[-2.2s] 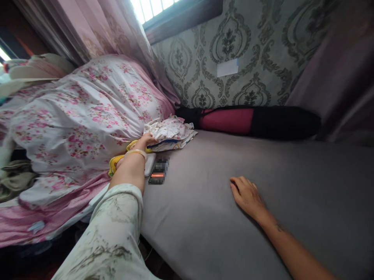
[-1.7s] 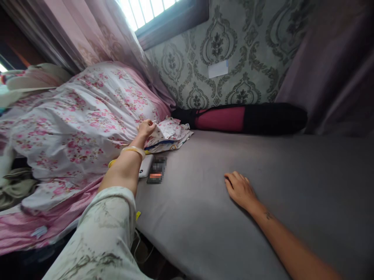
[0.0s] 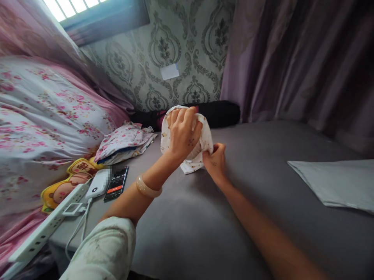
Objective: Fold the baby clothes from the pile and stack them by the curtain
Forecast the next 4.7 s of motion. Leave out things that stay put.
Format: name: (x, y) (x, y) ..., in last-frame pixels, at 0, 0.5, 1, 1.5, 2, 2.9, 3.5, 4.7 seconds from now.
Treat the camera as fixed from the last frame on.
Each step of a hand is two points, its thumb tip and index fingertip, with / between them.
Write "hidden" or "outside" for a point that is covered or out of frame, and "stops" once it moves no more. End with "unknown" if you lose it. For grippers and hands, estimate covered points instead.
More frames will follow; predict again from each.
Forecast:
white printed baby shirt: (196, 144) (205, 162) (209, 166) (209, 165) (208, 164) (205, 161) (202, 137) (206, 140)
left hand: (196, 120)/(197, 112) (177, 143)/(178, 140) (189, 148)/(189, 150) (191, 148)/(190, 153) unknown
right hand: (207, 150)/(213, 146) (217, 144)/(216, 147) (224, 148)/(224, 150) (224, 147)/(224, 145) (225, 142)/(224, 145) (223, 143)/(224, 145) (231, 115)/(231, 118) (240, 106)/(237, 111)

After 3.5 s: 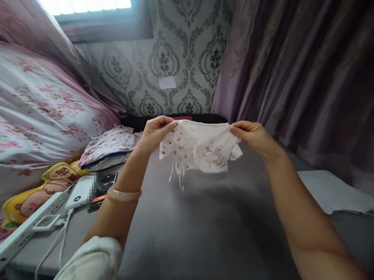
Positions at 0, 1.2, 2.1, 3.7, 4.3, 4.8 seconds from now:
white printed baby shirt: (200, 146) (204, 149) (198, 185) (194, 170) stops
left hand: (180, 128)/(178, 130) (182, 125)/(180, 129) (180, 159)/(178, 160) (210, 163)/(209, 159) (206, 170)/(211, 164) (204, 170)/(207, 165)
right hand: (226, 130)/(224, 132) (233, 124)/(229, 127) (208, 159)/(210, 161) (239, 163)/(241, 166) (238, 170)/(240, 173) (244, 160)/(244, 159)

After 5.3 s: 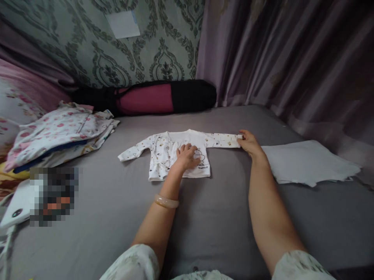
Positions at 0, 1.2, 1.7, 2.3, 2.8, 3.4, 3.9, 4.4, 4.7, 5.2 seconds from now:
left hand: (199, 159)/(197, 150) (128, 150)/(125, 155) (132, 149)/(129, 147) (120, 145)/(117, 143) (166, 160)/(171, 160) (171, 174)/(168, 169) (170, 169)/(168, 170) (172, 162)/(174, 165) (177, 161)/(180, 163) (178, 163)/(182, 165)
right hand: (237, 140)/(237, 131) (196, 135)/(194, 131) (153, 144)/(151, 139) (147, 147)/(150, 139) (173, 155)/(174, 160) (178, 168)/(176, 164) (179, 160)/(178, 161) (177, 156)/(176, 158) stops

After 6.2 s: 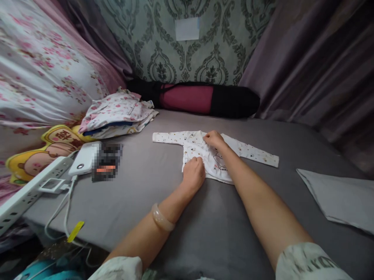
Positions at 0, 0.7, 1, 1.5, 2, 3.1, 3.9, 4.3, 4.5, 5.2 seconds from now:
left hand: (202, 165)/(201, 166) (200, 169)/(199, 163) (200, 170)/(200, 167) (204, 170)/(210, 170) (204, 171)/(205, 169) (207, 168)/(203, 163) (204, 166)/(203, 162) (196, 166)/(197, 168) (201, 173)/(200, 174) (197, 173)/(198, 176)
right hand: (204, 139)/(204, 141) (208, 137)/(206, 136) (212, 134)/(210, 136) (213, 142)/(211, 142) (215, 141)/(211, 141) (201, 130)/(200, 128) (192, 132)/(197, 129) (222, 155)/(220, 146) (220, 173)/(221, 160) (222, 182)/(217, 177)

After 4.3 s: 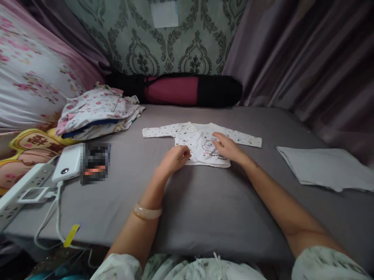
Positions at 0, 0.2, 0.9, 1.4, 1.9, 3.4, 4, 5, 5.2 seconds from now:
left hand: (189, 155)/(190, 157) (194, 161)/(194, 162) (190, 161)/(192, 164) (188, 161)/(190, 164) (188, 161)/(189, 166) (186, 156)/(182, 143) (187, 158)/(179, 143) (202, 160)/(202, 154) (201, 159)/(202, 154)
right hand: (213, 141)/(210, 134) (212, 159)/(212, 147) (215, 166)/(210, 162) (213, 163)/(209, 163) (217, 165)/(209, 164) (192, 126)/(193, 127) (180, 129)/(184, 123) (204, 130)/(211, 125) (203, 130)/(209, 125)

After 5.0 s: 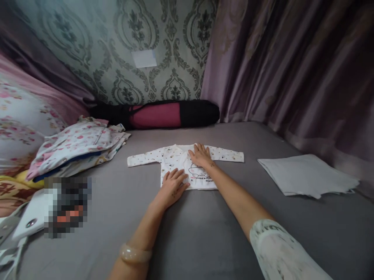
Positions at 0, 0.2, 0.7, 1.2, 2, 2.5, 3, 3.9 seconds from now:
left hand: (188, 184)/(188, 176) (187, 183)/(188, 177) (187, 182)/(188, 177) (191, 175)/(188, 178) (211, 157)/(209, 148) (214, 161)/(209, 146) (200, 158)/(196, 144) (185, 151)/(186, 147)
right hand: (189, 151)/(195, 145) (188, 151)/(193, 145) (197, 152)/(202, 146) (241, 151)/(243, 152) (238, 146)/(237, 147) (225, 135)/(224, 134) (209, 139)/(208, 138) (200, 149)/(203, 144)

